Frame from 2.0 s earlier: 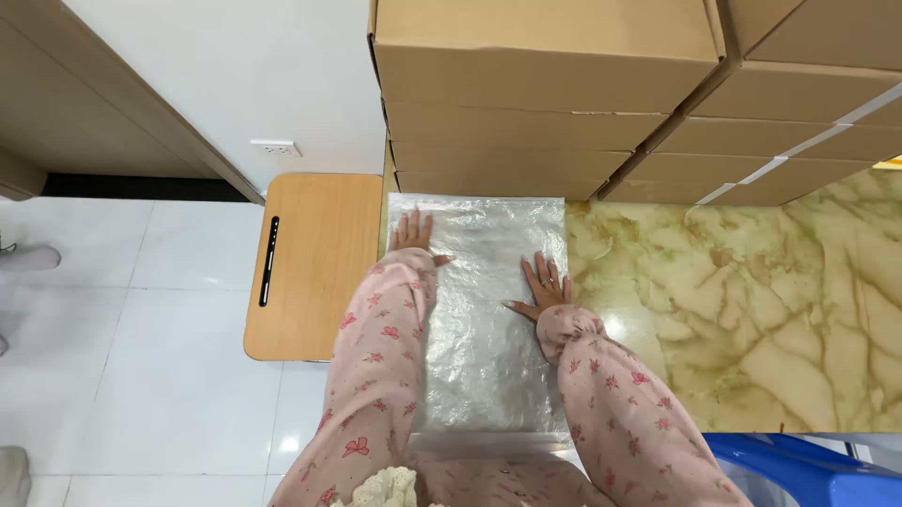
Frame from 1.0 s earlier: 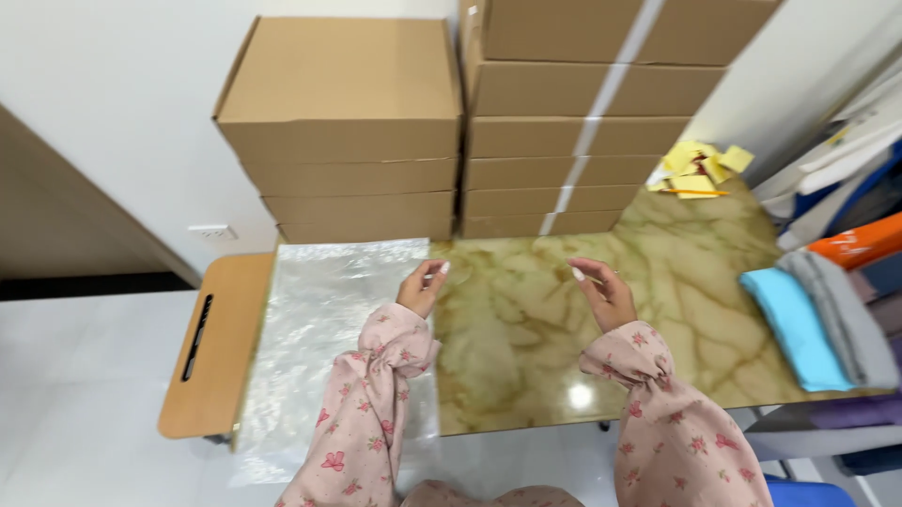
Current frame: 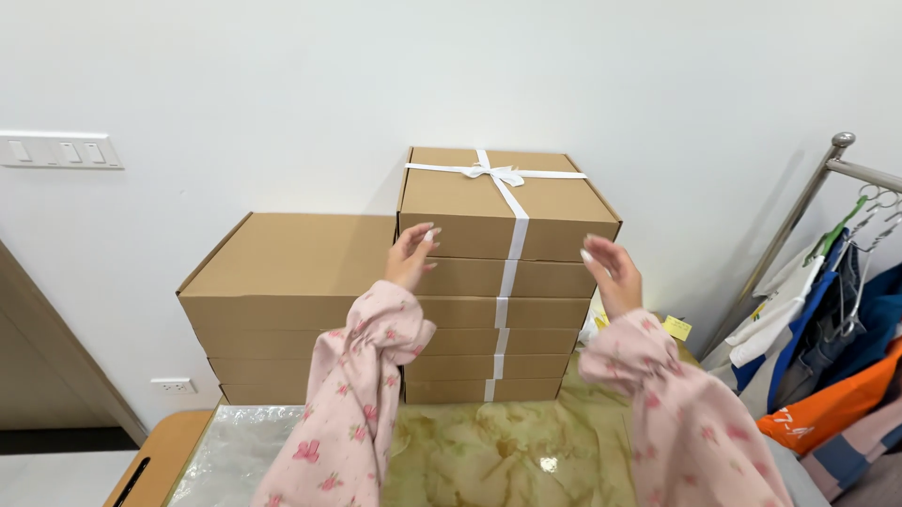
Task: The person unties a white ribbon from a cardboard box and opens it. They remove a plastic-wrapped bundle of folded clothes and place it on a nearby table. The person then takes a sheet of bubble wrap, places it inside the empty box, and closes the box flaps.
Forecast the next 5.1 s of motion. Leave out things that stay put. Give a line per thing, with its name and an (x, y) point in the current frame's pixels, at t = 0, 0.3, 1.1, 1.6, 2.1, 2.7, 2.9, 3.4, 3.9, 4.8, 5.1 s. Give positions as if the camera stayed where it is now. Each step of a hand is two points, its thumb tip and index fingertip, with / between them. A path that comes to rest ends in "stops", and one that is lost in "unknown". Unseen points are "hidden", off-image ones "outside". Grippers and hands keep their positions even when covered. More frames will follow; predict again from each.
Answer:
flat brown cardboard box: (505, 197) (498, 190) (502, 195) (518, 232) (517, 280) (519, 464) (509, 500) (501, 483) (500, 469) (494, 451) (494, 451)
white ribbon: (495, 173) (495, 173) (493, 173) (514, 202) (497, 258) (502, 440) (501, 474) (491, 460) (496, 452) (492, 436) (491, 435)
left hand: (431, 236)/(431, 226) (435, 220)/(428, 213) (481, 218)/(455, 255) (489, 269)/(459, 300) (460, 381)/(451, 378) outside outside outside outside (472, 458)/(467, 453) (482, 454)/(482, 430)
right hand: (584, 257)/(593, 240) (539, 229)/(552, 211) (503, 241)/(507, 234) (541, 291)/(526, 297) (554, 392)/(524, 405) outside outside outside outside (520, 445)/(521, 438) (510, 442)/(510, 426)

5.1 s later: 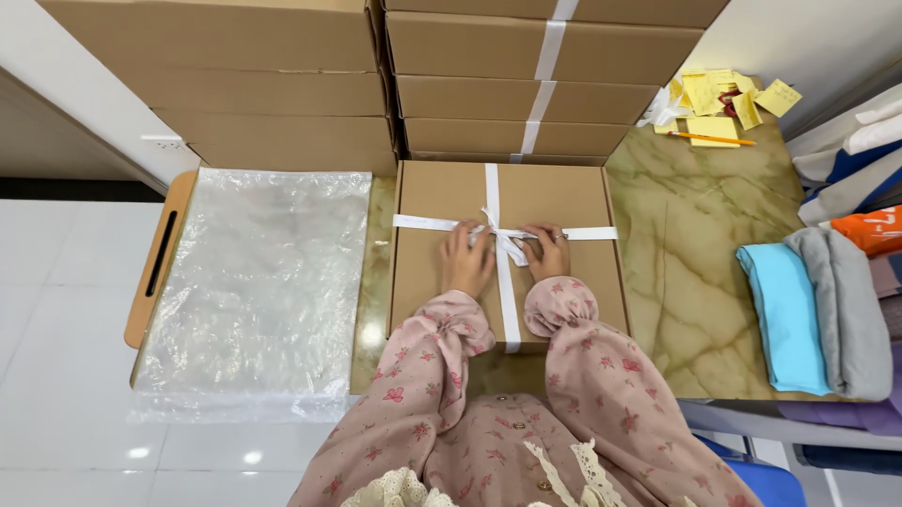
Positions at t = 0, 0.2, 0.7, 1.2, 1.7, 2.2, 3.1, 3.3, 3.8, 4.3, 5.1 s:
left hand: (488, 252)/(490, 229) (491, 257)/(494, 233) (488, 259)/(492, 236) (484, 261)/(489, 234) (490, 258)/(481, 236) (476, 238)/(478, 243) (485, 242)/(484, 224) (486, 240)/(480, 231) (495, 246)/(493, 239) (487, 249)/(484, 246) (494, 246)/(487, 242)
right hand: (521, 242)/(524, 226) (515, 240)/(516, 230) (507, 242)/(507, 239) (529, 229)/(528, 227) (604, 237)/(598, 236) (508, 257)/(514, 237) (505, 245)/(502, 222) (512, 239)/(520, 216) (498, 251)/(496, 237) (496, 254)/(498, 245) (497, 250)/(503, 245)

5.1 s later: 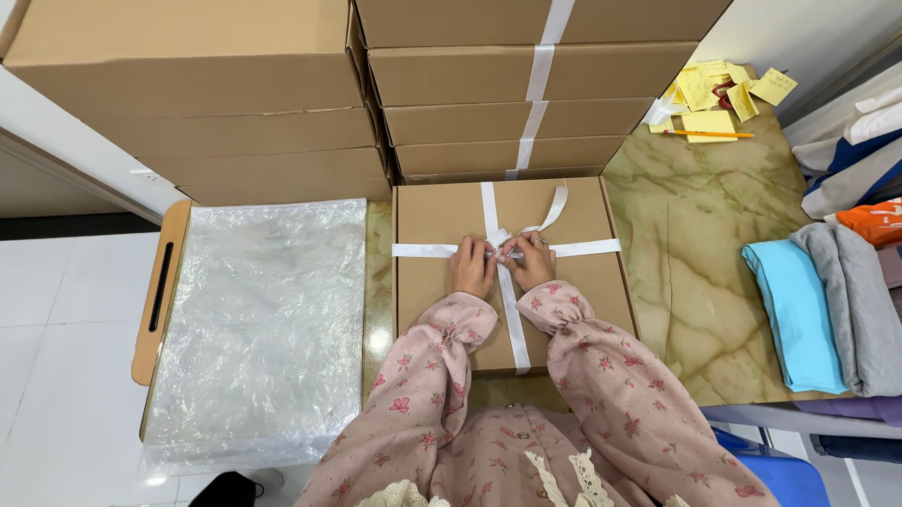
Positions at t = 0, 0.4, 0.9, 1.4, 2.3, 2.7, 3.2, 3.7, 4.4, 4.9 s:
right hand: (501, 258)/(507, 252) (503, 258)/(509, 252) (506, 257)/(508, 250) (507, 245)/(508, 236) (514, 254)/(515, 240) (517, 255)/(523, 243) (508, 256)/(510, 250) (513, 250)/(515, 246) (540, 235)/(551, 225) (505, 246)/(498, 237)

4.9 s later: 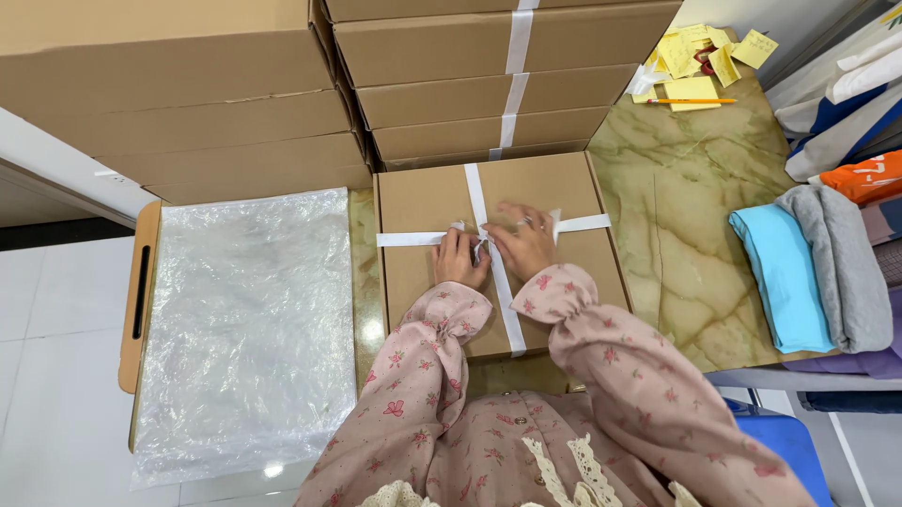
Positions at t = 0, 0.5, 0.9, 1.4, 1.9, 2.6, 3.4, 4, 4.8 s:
white ribbon: (488, 237) (485, 240) (484, 244) (484, 250) (482, 245) (481, 242) (477, 224) (475, 223) (468, 223)
left hand: (482, 253)/(474, 245) (471, 236)/(470, 232) (471, 234)/(473, 229) (469, 240)/(470, 248) (469, 242)/(471, 244) (474, 241)/(470, 240) (499, 252)/(474, 241) (474, 243)/(466, 238) (465, 239)/(457, 237)
right hand: (495, 236)/(486, 227) (494, 240)/(488, 233) (488, 246)/(485, 234) (486, 252)/(484, 241) (488, 243)/(484, 236) (489, 237)/(481, 229) (489, 233)/(485, 225) (483, 236)/(484, 230) (470, 230)/(471, 221)

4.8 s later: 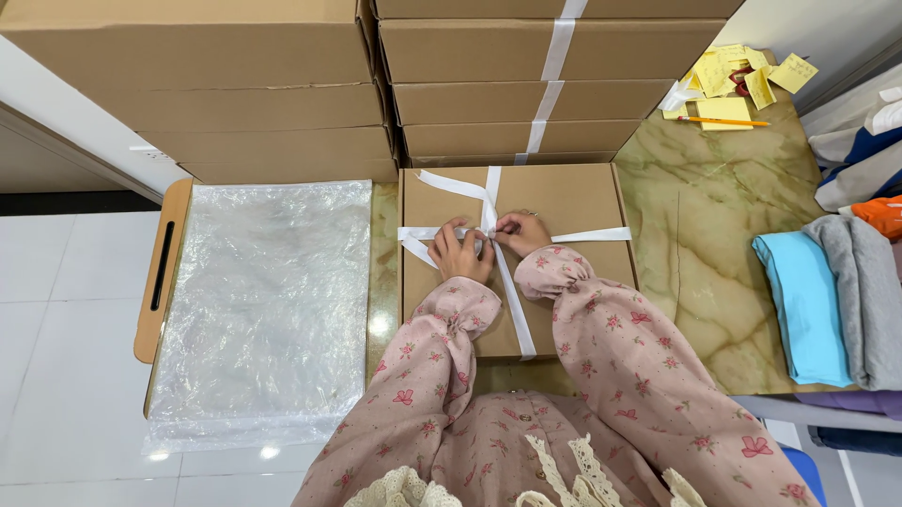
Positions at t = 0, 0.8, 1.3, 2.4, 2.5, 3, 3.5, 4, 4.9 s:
left hand: (486, 244)/(479, 241) (491, 238)/(486, 238) (493, 239)/(485, 233) (492, 237)/(487, 232) (492, 238)/(488, 233) (488, 241)/(482, 238) (489, 235)/(482, 233) (489, 234)/(480, 229) (463, 235)/(458, 223)
right hand: (491, 235)/(493, 227) (504, 233)/(505, 229) (510, 226)/(508, 218) (499, 230)/(494, 223) (500, 230)/(498, 224) (499, 238)/(502, 232) (501, 235)/(499, 227) (492, 239)/(496, 225) (544, 216)/(546, 215)

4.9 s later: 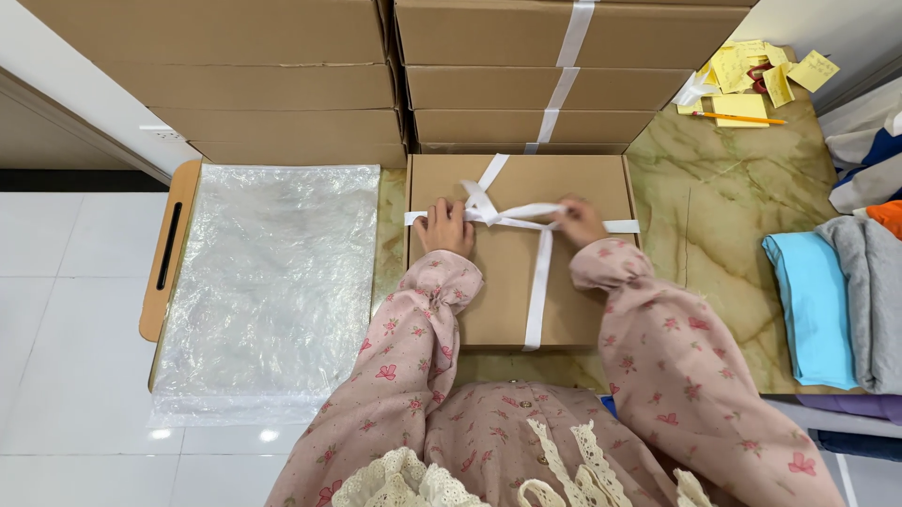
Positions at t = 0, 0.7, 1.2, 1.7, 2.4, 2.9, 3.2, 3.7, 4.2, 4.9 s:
white ribbon: (510, 217) (526, 239) (523, 243) (531, 321) (519, 339) (506, 333) (529, 334) (538, 338) (542, 350) (610, 345)
left hand: (466, 226)/(461, 213) (512, 265)/(490, 243) (426, 240)/(421, 241) (401, 317)/(396, 334) (427, 369)/(422, 376) (470, 351)/(463, 372) (529, 351)/(531, 364) (536, 357)/(531, 369) (549, 382)/(548, 389) (569, 340)/(567, 321)
right hand: (548, 210)/(550, 209) (552, 220)/(562, 234) (626, 232)/(633, 241) (652, 295)/(658, 309) (607, 368)/(616, 353) (572, 370)/(566, 370) (527, 380)/(523, 378) (547, 417)/(543, 417) (529, 370)/(520, 365) (664, 361)/(651, 359)

